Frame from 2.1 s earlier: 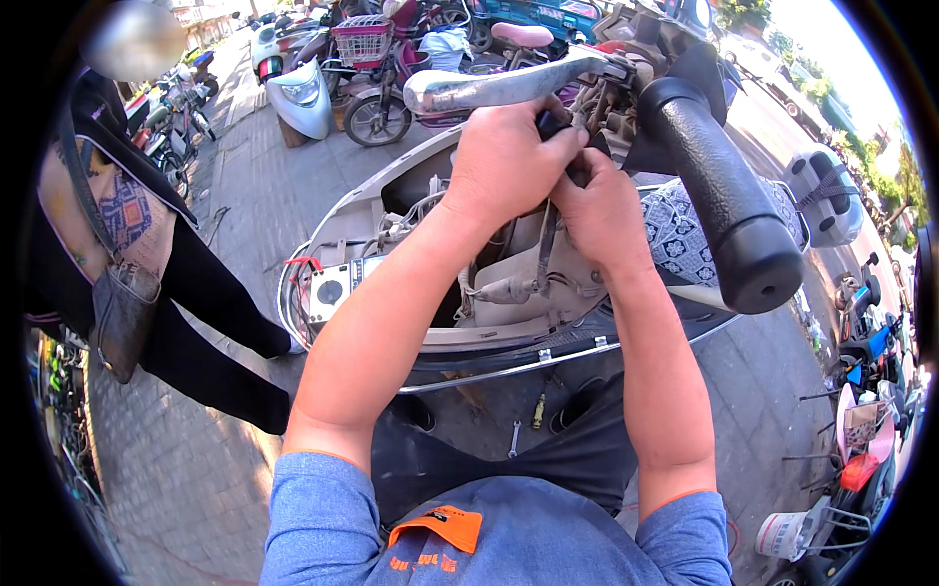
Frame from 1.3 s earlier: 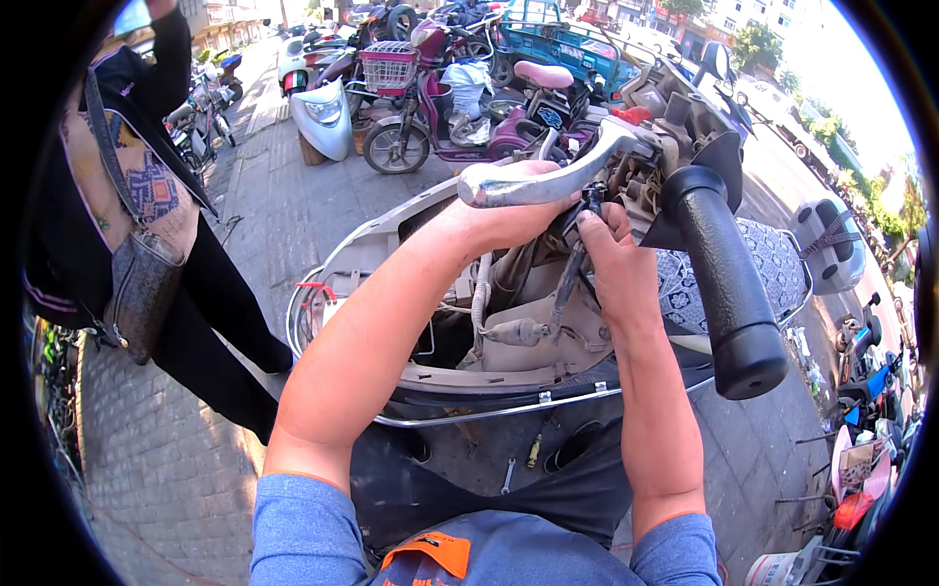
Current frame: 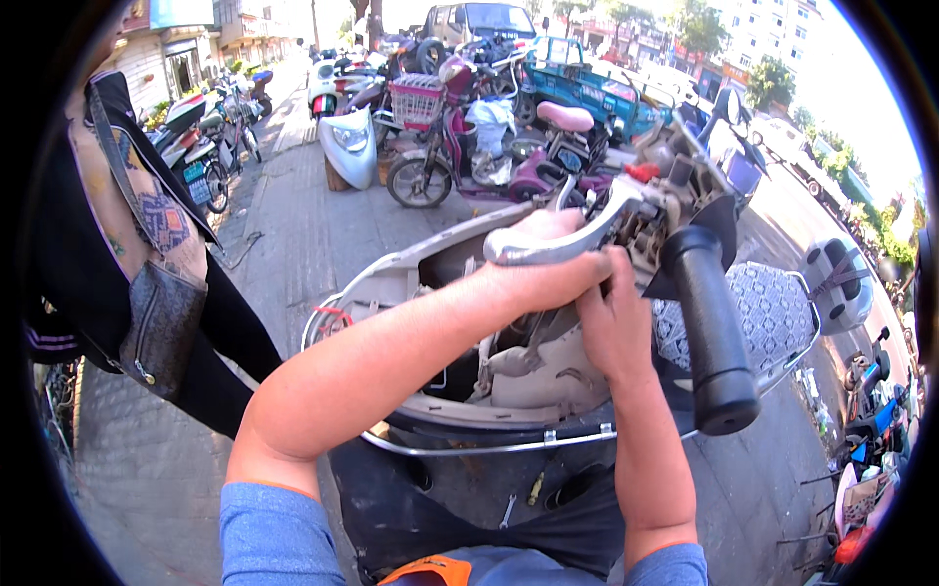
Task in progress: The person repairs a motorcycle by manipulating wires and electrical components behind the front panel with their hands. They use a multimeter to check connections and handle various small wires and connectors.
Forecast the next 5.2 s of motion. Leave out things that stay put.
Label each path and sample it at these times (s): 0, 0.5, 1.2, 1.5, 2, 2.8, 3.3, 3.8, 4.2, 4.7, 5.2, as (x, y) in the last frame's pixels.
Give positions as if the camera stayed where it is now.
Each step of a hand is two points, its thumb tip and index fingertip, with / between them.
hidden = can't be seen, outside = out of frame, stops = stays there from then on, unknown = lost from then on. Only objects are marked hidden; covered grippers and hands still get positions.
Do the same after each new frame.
left hand: (598, 261)/(575, 247) (571, 251)/(568, 259) (578, 231)/(575, 241) (577, 246)/(576, 248) (583, 265)/(570, 257) (585, 271)/(591, 262) (580, 261)/(559, 206) (612, 245)/(588, 206) (609, 236)/(593, 184) (591, 237)/(570, 209) (625, 229)/(593, 207)
right hand: (576, 271)/(596, 251) (584, 277)/(603, 247) (587, 278)/(595, 276) (601, 274)/(605, 277) (594, 272)/(600, 245) (603, 280)/(599, 237) (563, 275)/(563, 269) (568, 254)/(564, 258) (596, 265)/(579, 269) (602, 268)/(582, 278) (595, 268)/(576, 268)

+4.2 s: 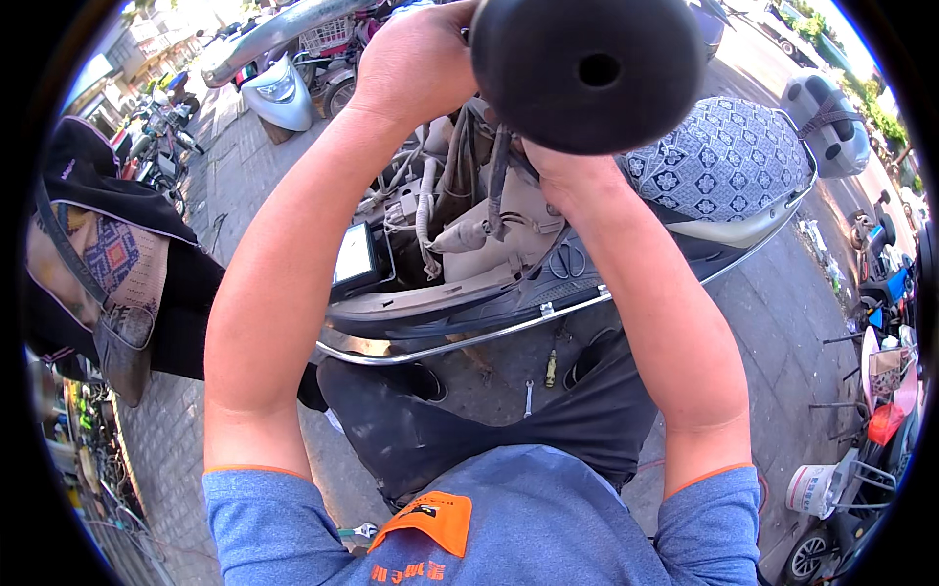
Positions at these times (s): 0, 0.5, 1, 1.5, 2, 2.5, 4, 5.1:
black switch with wiring harness: hidden (504, 90) (506, 76) (498, 73) (502, 71) (500, 74) (505, 83) (495, 80)
left hand: (513, 55)/(482, 12) (493, 64)/(467, 46) (521, 38)/(484, 31) (511, 51)/(492, 29) (488, 69)/(465, 46) (477, 80)/(471, 53) (484, 87)/(485, 62) (481, 87)/(469, 68)
right hand: (502, 87)/(486, 100) (509, 89)/(490, 107) (506, 94)/(488, 102) (505, 93)/(494, 114) (502, 85)/(490, 97) (522, 94)/(506, 101) (499, 113)/(508, 95) (494, 120)/(496, 94)

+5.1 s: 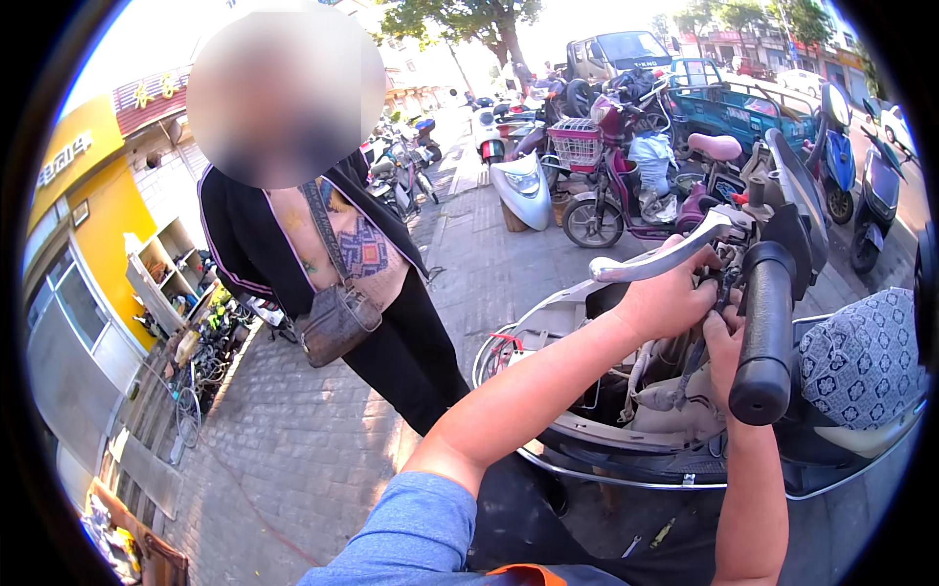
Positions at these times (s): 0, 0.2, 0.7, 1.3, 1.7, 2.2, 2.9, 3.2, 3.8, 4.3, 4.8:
black switch with wiring harness: (726, 283) (728, 276) (696, 265) (728, 272) hidden hidden (724, 276) (727, 274) (724, 282) (728, 282) (726, 265)
left hand: (715, 286)/(710, 264) (713, 283)/(715, 256) (696, 250)/(695, 245) (723, 258)/(714, 257) (731, 262)/(720, 273) (720, 262)/(715, 269) (714, 258)/(714, 262) (714, 255)/(715, 261) (722, 258)/(715, 265) (721, 271)/(716, 278) (726, 290)/(717, 281)
right hand: (718, 319)/(724, 294) (724, 301)/(725, 285) (678, 330)/(691, 289) (715, 306)/(734, 267) (731, 296)/(758, 250) (719, 300)/(744, 268) (726, 293)/(725, 281) (730, 287)/(741, 283) (721, 303)/(736, 300) (726, 296)/(737, 296) (730, 293)/(746, 266)

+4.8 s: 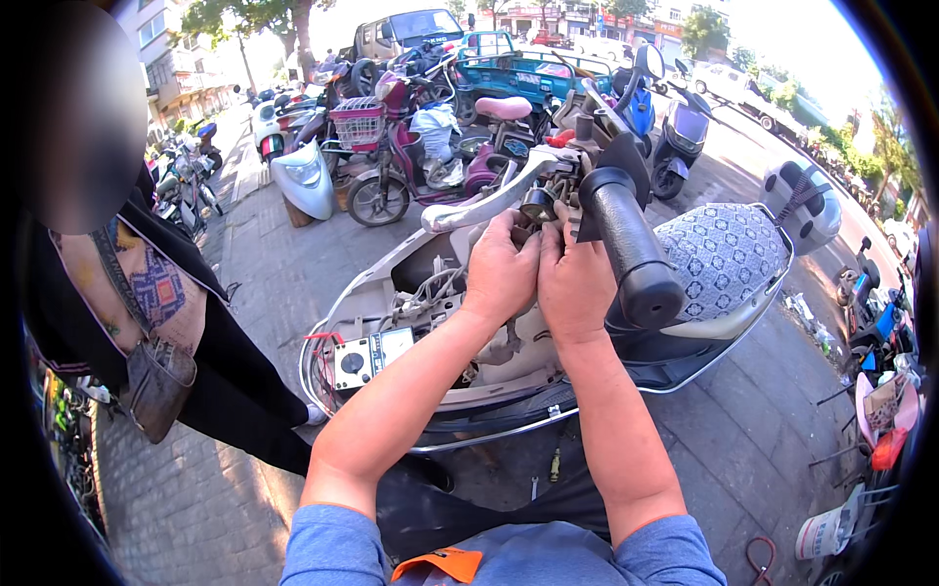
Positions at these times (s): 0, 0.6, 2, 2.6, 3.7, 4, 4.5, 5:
black switch with wiring harness: (537, 208) (543, 224) (518, 240) (528, 204) (546, 208) (542, 212) (543, 208) (552, 214)
left hand: (541, 231)/(529, 224) (552, 204)/(538, 186) (507, 199)/(495, 175) (542, 198)/(518, 186) (559, 208)/(535, 176) (544, 208)/(521, 177) (549, 224)/(524, 186) (553, 209)/(524, 176)
right hand: (548, 232)/(559, 205) (527, 246)/(539, 228) (536, 240)/(522, 244) (545, 234)/(548, 210) (547, 225)/(562, 204) (549, 239)/(554, 213) (545, 229)/(554, 208) (547, 238)/(548, 218)

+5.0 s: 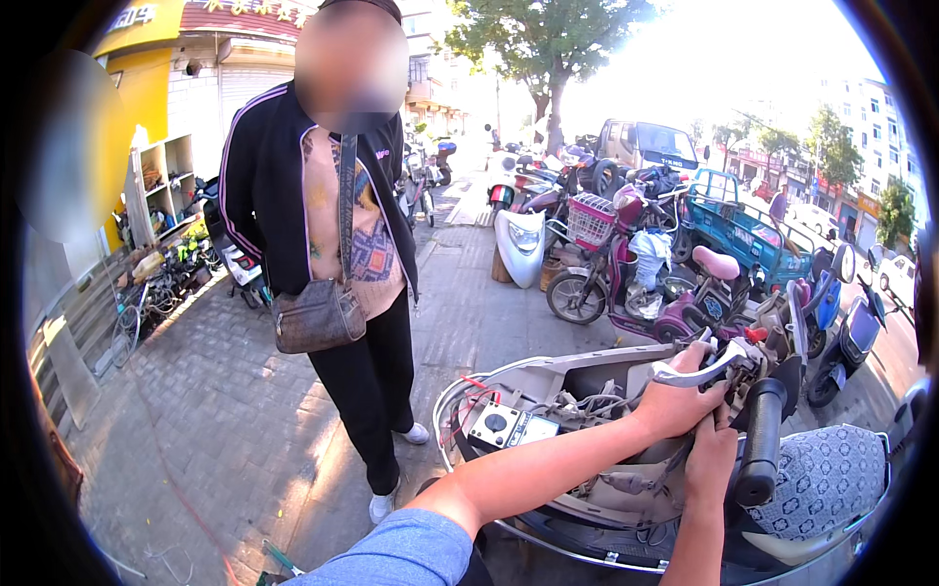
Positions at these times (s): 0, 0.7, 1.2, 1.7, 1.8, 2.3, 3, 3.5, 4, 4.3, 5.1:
black switch with wiring harness: (720, 388) hidden hidden hidden hidden (700, 379) hidden hidden (697, 388) stops
left hand: (723, 385)/(714, 346) (727, 391)/(718, 356) (719, 382)/(707, 346) (722, 371)/(713, 342) (714, 370)/(704, 343) (717, 354)/(705, 340) (711, 380)/(702, 358) (703, 375)/(707, 365) (705, 382)/(698, 378) stops
right hand: (706, 406)/(715, 390) (702, 409)/(721, 392) (713, 406)/(710, 390) (711, 404)/(708, 387) (711, 401)/(708, 384) (692, 381)/(688, 377) (673, 385)/(685, 365) (675, 392)/(680, 384) (696, 396)/(715, 377) (694, 380)/(711, 370) (695, 393)/(710, 385)

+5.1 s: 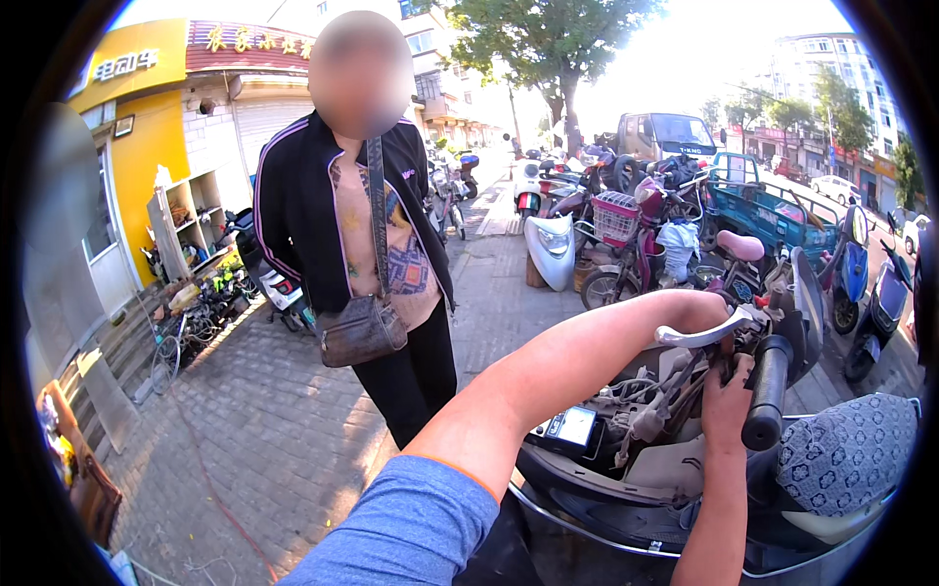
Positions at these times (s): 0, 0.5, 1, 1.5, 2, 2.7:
right hand: (722, 368)/(736, 360) (725, 360)/(738, 366) (731, 362)/(743, 362) (732, 361)/(742, 359) (741, 371)/(755, 366) (746, 370)/(768, 361)

